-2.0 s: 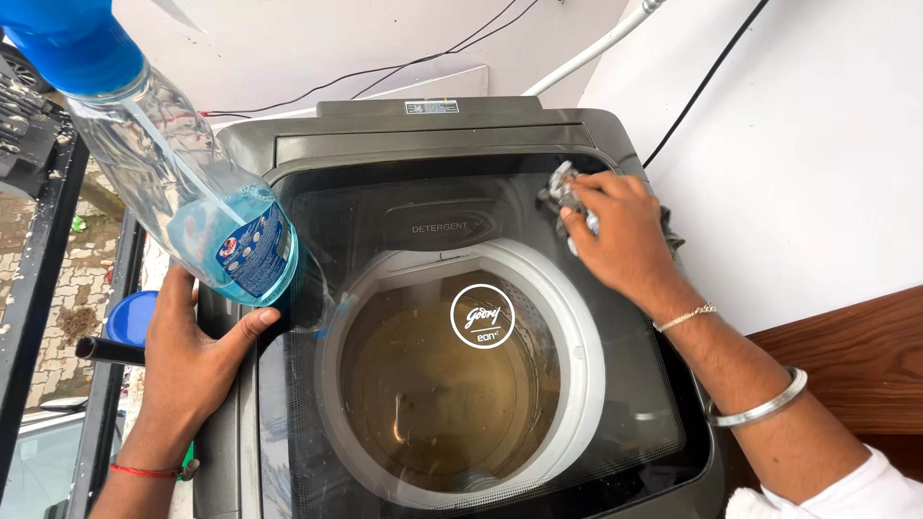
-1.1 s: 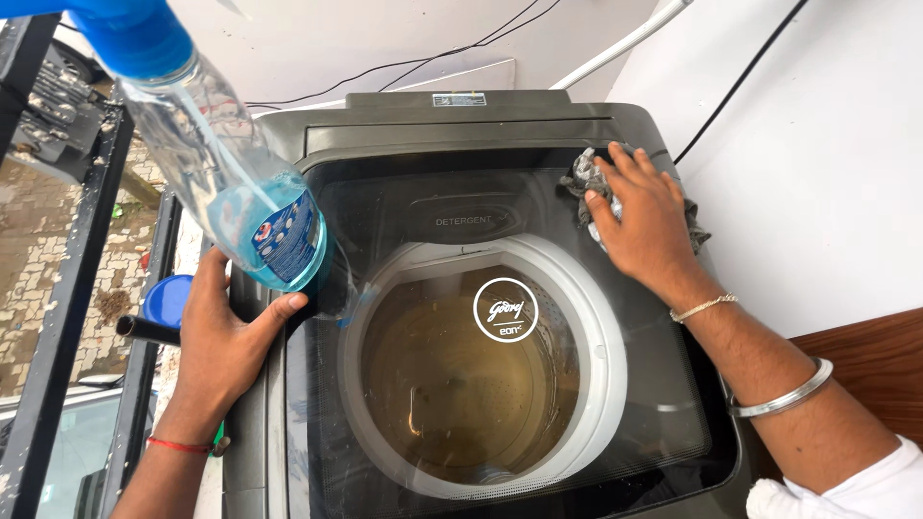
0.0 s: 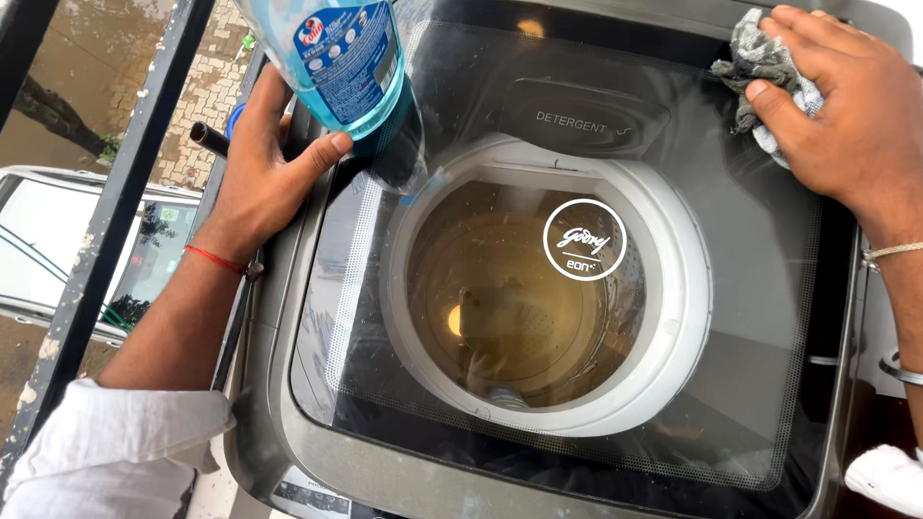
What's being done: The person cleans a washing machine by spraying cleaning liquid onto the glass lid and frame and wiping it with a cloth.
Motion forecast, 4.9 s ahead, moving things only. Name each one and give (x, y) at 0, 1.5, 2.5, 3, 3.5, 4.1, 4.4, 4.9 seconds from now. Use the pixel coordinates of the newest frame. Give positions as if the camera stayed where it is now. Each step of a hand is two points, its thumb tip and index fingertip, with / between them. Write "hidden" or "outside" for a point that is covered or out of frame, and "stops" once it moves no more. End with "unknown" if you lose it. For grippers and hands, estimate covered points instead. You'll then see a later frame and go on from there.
grey wiping cloth: (793, 89) (667, 181) (522, 216) (479, 247) (388, 302) (376, 373) (468, 391) (426, 392)
right hand: (758, 94)/(774, 38) (626, 219)/(599, 146) (477, 264)/(431, 198) (437, 316)/(387, 251) (354, 373)/(294, 319) (354, 464)/(307, 419) (453, 472)/(399, 451) (384, 479)/(340, 409)

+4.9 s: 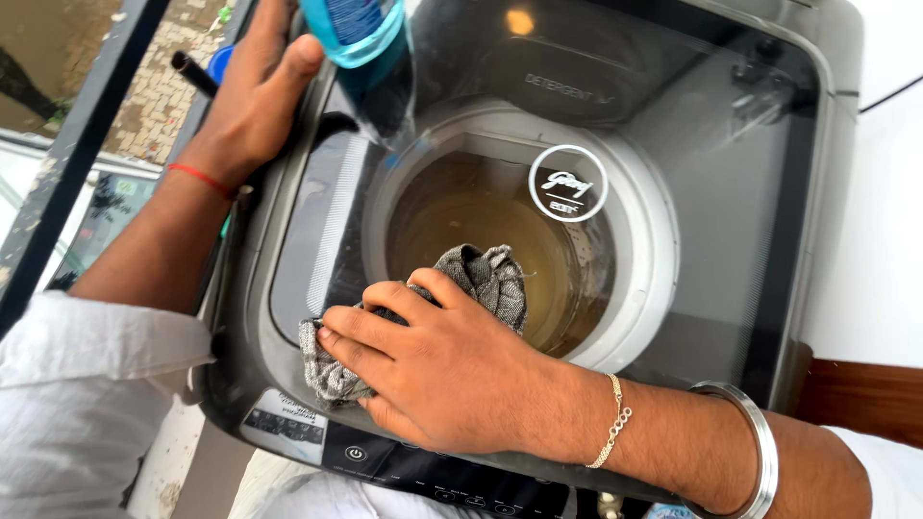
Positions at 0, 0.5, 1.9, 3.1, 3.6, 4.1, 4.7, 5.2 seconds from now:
clear spray bottle with blue trigger head: (350, 20) (350, 20) outside outside outside (345, 21) (286, 25) outside
grey wiping cloth: (415, 324) (535, 358) (678, 401) (726, 291) (657, 317) (651, 317) (666, 314) (663, 314)
left hand: (313, 59)/outside (322, 105)/(321, 5) (302, 6)/outside (327, 6)/outside outside (401, 105)/(495, 77) (308, 97)/(405, 111) (252, 30)/(336, 21)
right hand: (372, 404)/(331, 336) (485, 411)/(466, 340) (628, 376)/(671, 337) (686, 251)/(737, 222) (601, 285)/(655, 246) (597, 282)/(646, 248) (630, 268)/(674, 247) (627, 270)/(671, 251)

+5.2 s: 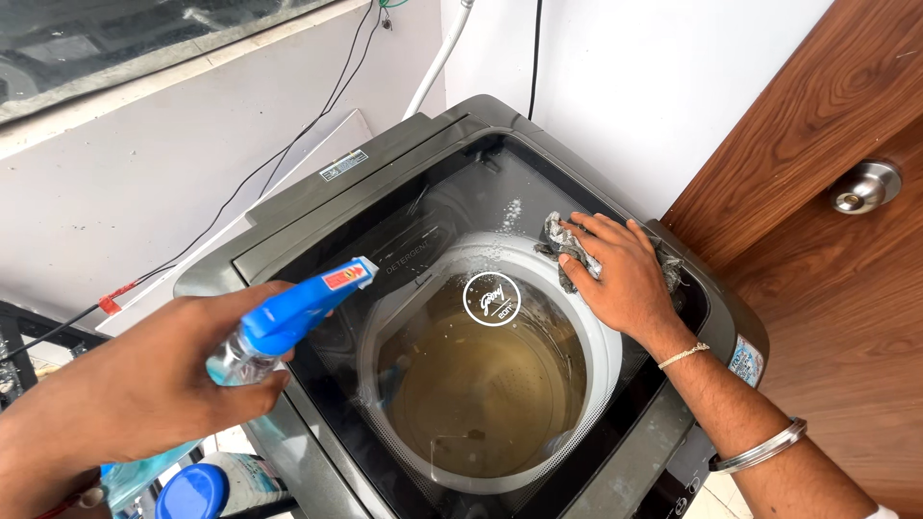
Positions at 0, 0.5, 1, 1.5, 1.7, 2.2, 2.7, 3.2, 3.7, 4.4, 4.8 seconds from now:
clear spray bottle with blue trigger head: (216, 378) (219, 381) (350, 436) (373, 416) (348, 336) (489, 20) (527, 68) (530, 70) (508, 101) stops
grey wiping cloth: (603, 257) (604, 255) (625, 252) (659, 295) (661, 292) (663, 296) (669, 301) (646, 255) (599, 301) (535, 468) (479, 448)
left hand: (279, 393)/(308, 332) (276, 405)/(313, 330) (387, 481)/(428, 399) (417, 450)/(464, 382) (433, 353)/(464, 257) outside (550, 21)/outside (539, 96)/(525, 13) (366, 169)/(352, 153) (252, 243)/(252, 245) (233, 255)/(255, 250)
right hand: (563, 260)/(564, 229) (568, 259)/(569, 230) (598, 248)/(595, 228) (623, 294)/(623, 262) (620, 298)/(624, 258) (619, 303)/(623, 256) (625, 300)/(629, 260) (605, 258)/(603, 220) (572, 339)/(541, 302) outside outside/(415, 486)

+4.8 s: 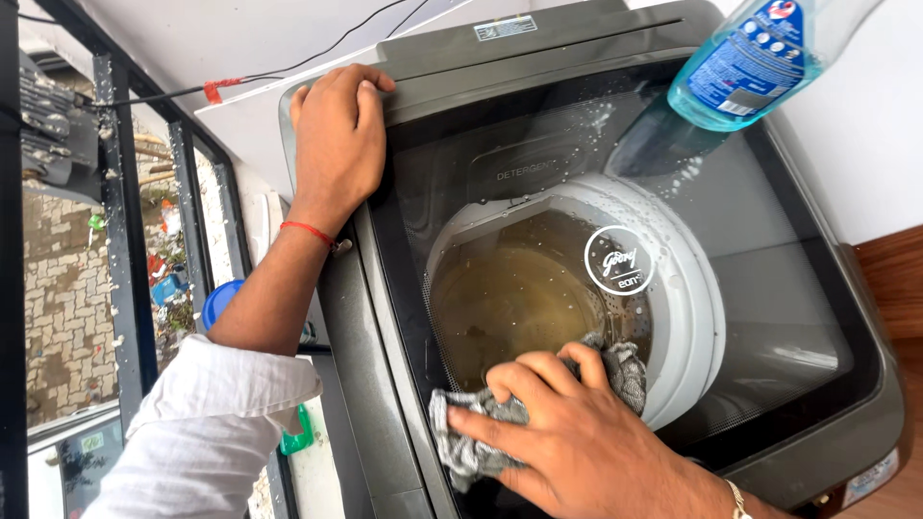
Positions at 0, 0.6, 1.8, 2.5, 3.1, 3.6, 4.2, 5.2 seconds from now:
grey wiping cloth: (537, 415) (461, 185) (437, 212) (524, 450) (508, 333) (473, 166) (482, 160) (604, 443)
left hand: (363, 84)/(385, 89) (341, 83)/(367, 67) (338, 87)/(367, 66) (359, 89)/(378, 85) (362, 92)/(383, 90) (364, 76)/(378, 80) (367, 79)/(376, 86) (375, 63)/(383, 76)
right hand: (497, 478)/(457, 417) (402, 214)/(388, 168) (387, 248)/(372, 205) (491, 518)/(452, 445) (461, 382)/(435, 317) (432, 189)/(415, 142) (439, 180)/(434, 130) (565, 485)/(535, 411)

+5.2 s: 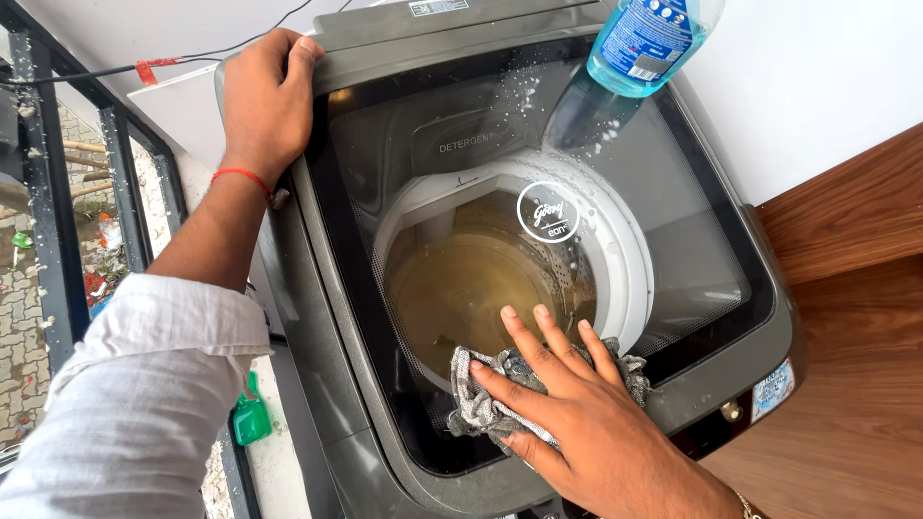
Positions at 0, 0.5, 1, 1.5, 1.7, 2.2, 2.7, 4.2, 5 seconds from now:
grey wiping cloth: (541, 392) (510, 257) (455, 111) (482, 148) (516, 206) (583, 344) (551, 266) (697, 292) (494, 388)
left hand: (305, 42)/(315, 57) (312, 50)/(317, 64) (311, 52)/(311, 66) (316, 52)/(313, 62) (315, 48)/(312, 58) (312, 47)/(314, 56) (315, 48)/(317, 57) (314, 66)/(318, 71) (307, 56)/(311, 54)
right hand: (508, 437)/(476, 369) (475, 288)/(450, 229) (416, 121)/(400, 74) (448, 161)/(441, 103) (482, 232)/(471, 166) (544, 377)/(524, 306) (511, 282)/(500, 223) (652, 313)/(634, 265) (450, 458)/(421, 391)

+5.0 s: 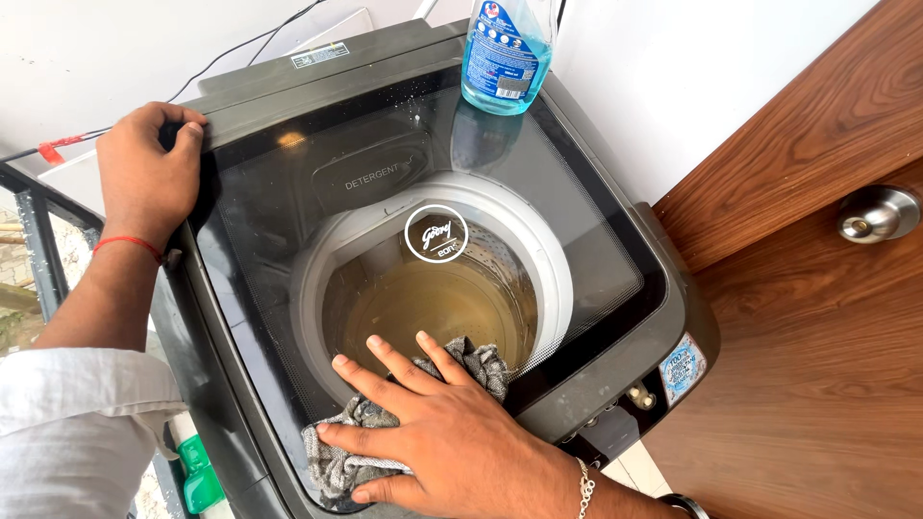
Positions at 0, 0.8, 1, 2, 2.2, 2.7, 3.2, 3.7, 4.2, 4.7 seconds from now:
grey wiping cloth: (404, 418) (589, 199) (583, 193) (408, 132) (302, 164) (253, 197) (305, 341) (369, 303) (443, 147) (456, 143)
left hand: (190, 126)/(196, 123) (189, 128)/(193, 128) (190, 127)/(195, 127) (182, 123)/(201, 128) (159, 120)/(188, 115) (126, 127)/(170, 115) (170, 140)/(201, 127) (191, 153)/(204, 125) (191, 160)/(202, 128) (327, 78)/(264, 51)
right hand: (359, 499)/(329, 434) (545, 176)/(558, 162) (538, 171)/(553, 152) (346, 116)/(360, 90) (231, 153)/(245, 120) (176, 217)/(177, 176) (244, 392)/(233, 338) (318, 319)/(322, 273) (395, 129)/(408, 106) (413, 127)/(421, 99)

